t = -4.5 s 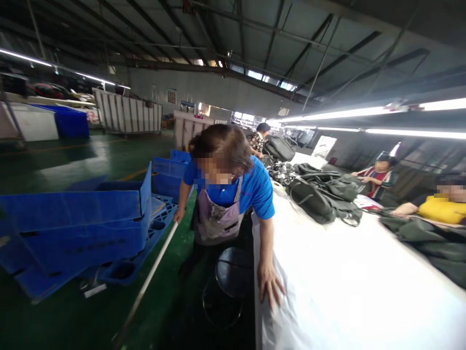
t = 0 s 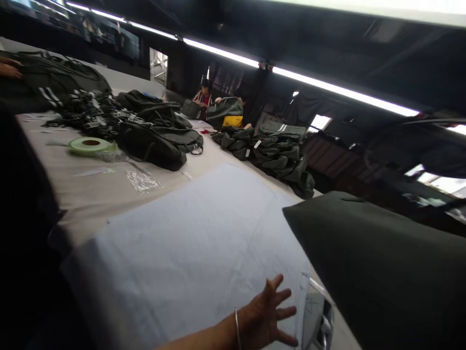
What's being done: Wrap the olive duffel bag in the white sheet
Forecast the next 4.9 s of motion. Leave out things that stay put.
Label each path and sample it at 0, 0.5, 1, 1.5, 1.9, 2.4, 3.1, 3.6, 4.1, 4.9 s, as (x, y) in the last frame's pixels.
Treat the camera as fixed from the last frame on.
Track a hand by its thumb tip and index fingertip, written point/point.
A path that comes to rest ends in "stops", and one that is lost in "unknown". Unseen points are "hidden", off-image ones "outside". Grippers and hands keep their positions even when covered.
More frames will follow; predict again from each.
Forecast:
olive duffel bag: hidden hidden (216, 255) (218, 262) (223, 222) (229, 212) (234, 228) (233, 229) (228, 218) (231, 210)

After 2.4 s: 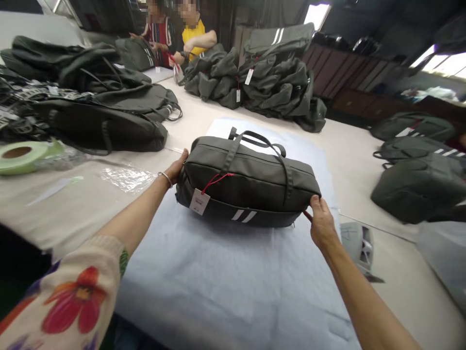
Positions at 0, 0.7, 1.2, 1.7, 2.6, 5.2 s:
olive duffel bag: (248, 183) (258, 197) (256, 197) (247, 188) (248, 179) (248, 182)
left hand: (187, 149)/(198, 161) (166, 178)/(170, 175) (174, 186)/(174, 187) unknown
right hand: (314, 195)/(306, 193) (304, 197)/(304, 197) (304, 197)/(303, 196) (307, 197)/(305, 196) (303, 200)/(305, 197) (324, 185)/(324, 185)

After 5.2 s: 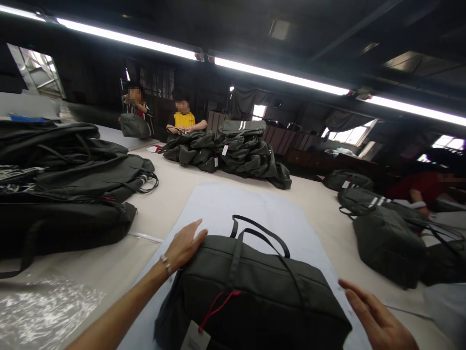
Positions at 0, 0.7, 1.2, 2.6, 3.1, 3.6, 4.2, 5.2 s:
olive duffel bag: (255, 299) (255, 320) (254, 318) outside (253, 319) (277, 348) outside (257, 306)
left hand: (207, 233)/(202, 224) (255, 220)/(255, 228) (274, 281)/(263, 272) outside unknown
right hand: (346, 295)/(341, 287) (279, 261)/(292, 234) (287, 260)/(295, 229) (315, 230)/(309, 234) (260, 256)/(264, 259) (269, 237)/(264, 232) (288, 262)/(281, 234) outside

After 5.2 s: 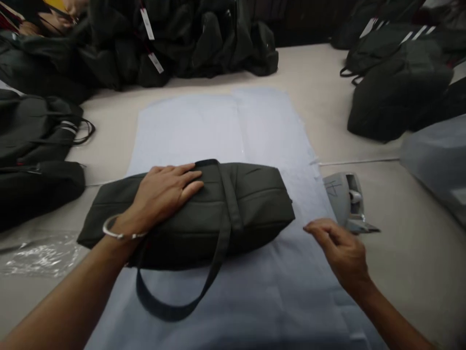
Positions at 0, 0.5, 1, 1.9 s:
olive duffel bag: (189, 214) (189, 221) (197, 249) (203, 259)
left hand: (201, 181)/(200, 172) (203, 182)/(201, 179) (200, 206)/(193, 197) outside/(163, 335)
right hand: (309, 226)/(307, 230) (210, 335)/(210, 288) unknown

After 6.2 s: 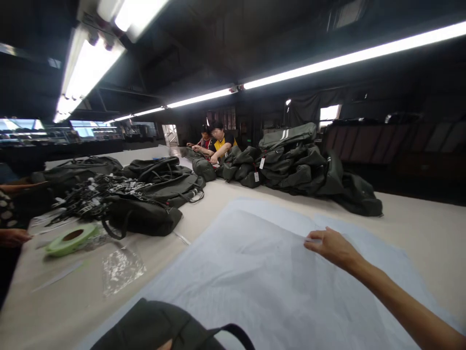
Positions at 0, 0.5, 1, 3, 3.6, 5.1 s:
thin white wrapping sheet: (277, 282) (221, 313) hidden outside outside outside
right hand: (305, 243)/(308, 247) outside unknown

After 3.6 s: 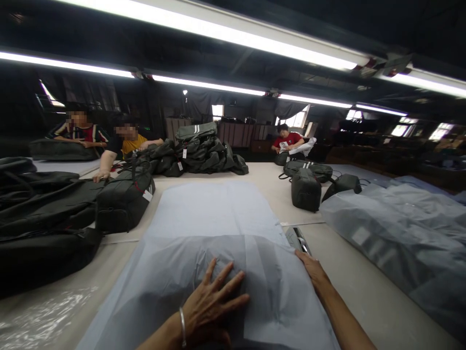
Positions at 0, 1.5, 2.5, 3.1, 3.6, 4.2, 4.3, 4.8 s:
thin white wrapping sheet: (218, 287) (195, 288) (196, 281) (197, 283) (197, 284) (207, 291) (208, 291) (215, 298)
left hand: (231, 348)/(250, 300) (242, 326)/(244, 280) (244, 297)/(242, 273) (244, 298)/(243, 271) (245, 296)/(243, 275) (244, 300)/(255, 278) (246, 310)/(255, 280) (247, 315)/(256, 279)
right hand: (293, 249)/(291, 254) (249, 245)/(253, 249) (243, 238)/(248, 239) (249, 246)/(249, 243) (245, 246)/(242, 244) (257, 307)/(249, 285) (262, 319)/(252, 296) outside

